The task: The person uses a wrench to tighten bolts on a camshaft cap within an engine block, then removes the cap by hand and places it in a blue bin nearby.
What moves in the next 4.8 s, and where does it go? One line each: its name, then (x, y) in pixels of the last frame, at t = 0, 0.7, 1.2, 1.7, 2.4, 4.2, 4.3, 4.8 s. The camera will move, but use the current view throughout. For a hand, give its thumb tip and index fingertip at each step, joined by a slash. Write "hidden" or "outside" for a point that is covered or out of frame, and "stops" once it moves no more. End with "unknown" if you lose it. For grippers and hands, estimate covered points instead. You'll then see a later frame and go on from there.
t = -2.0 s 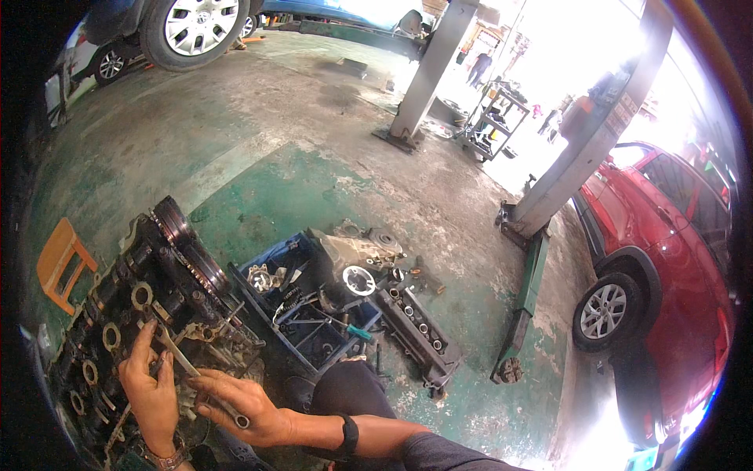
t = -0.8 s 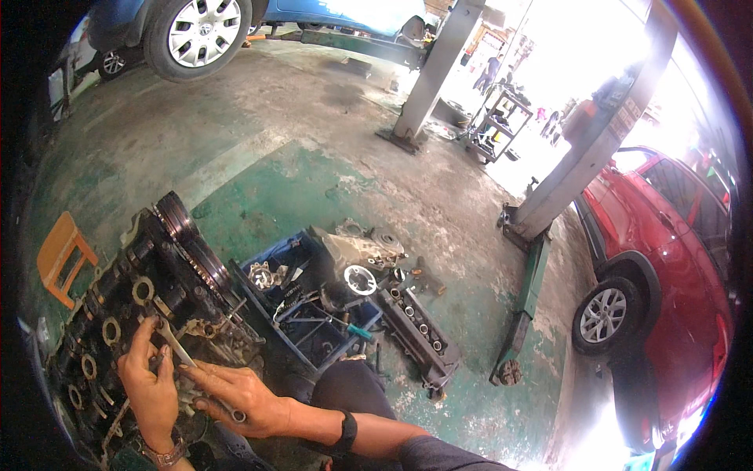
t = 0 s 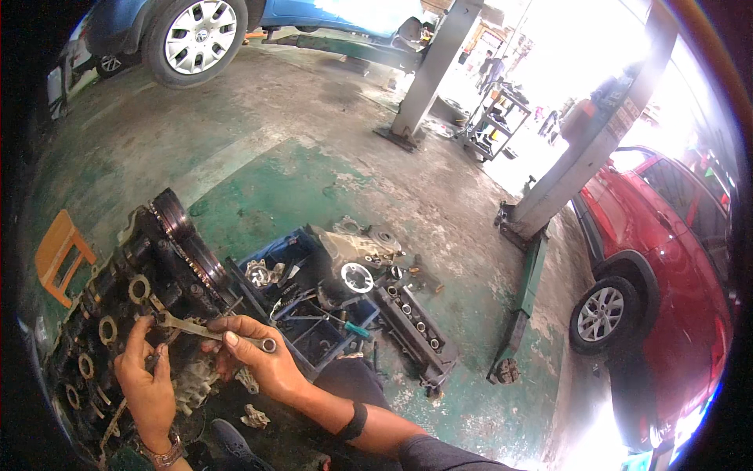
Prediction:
silver combination wrench: (214, 334) (192, 375) (206, 348) (210, 353) (213, 348) (209, 364) (209, 362) (214, 357)
left hand: (161, 354)/(144, 319) (160, 356)/(144, 319) (161, 354)/(146, 318) (165, 353)/(147, 316) (166, 353)/(150, 318) (178, 346)/(159, 310) (174, 347)/(156, 311) (164, 355)/(147, 317)
right hand: (227, 333)/(212, 324) (199, 411)/(176, 369) (210, 360)/(198, 344) (218, 370)/(204, 353) (221, 360)/(208, 344) (213, 383)/(199, 356) (214, 381)/(201, 358) (216, 375)/(201, 353)

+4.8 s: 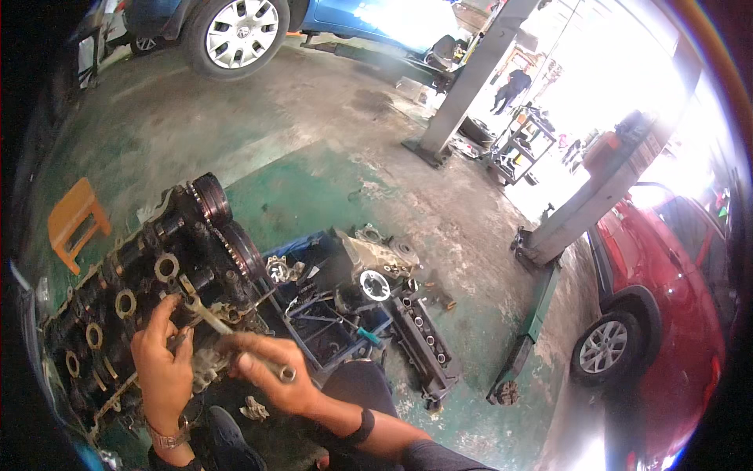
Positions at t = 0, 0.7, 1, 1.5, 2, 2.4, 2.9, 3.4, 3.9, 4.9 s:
silver combination wrench: (239, 344) (253, 314) (238, 347) (212, 362) (210, 361) (225, 345) (239, 329) (212, 363) (214, 361) (230, 351)
right hand: (239, 362)/(226, 338) (262, 322)/(242, 308) (237, 367)/(226, 338) (209, 389)/(198, 347) (207, 388)/(194, 344) (223, 362)/(214, 335) (241, 334)/(229, 319) (209, 390)/(197, 347) (210, 384)/(197, 343) (227, 365)/(223, 337)

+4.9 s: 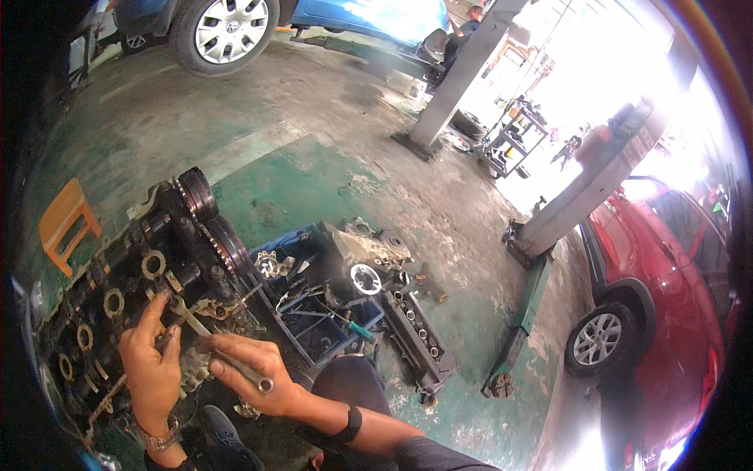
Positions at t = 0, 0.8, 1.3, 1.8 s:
silver combination wrench: (218, 349) (200, 365) (221, 340) (229, 350)
right hand: (215, 363)/(210, 335) (198, 390)/(183, 350) (216, 351)/(207, 331) (222, 367)/(213, 339)

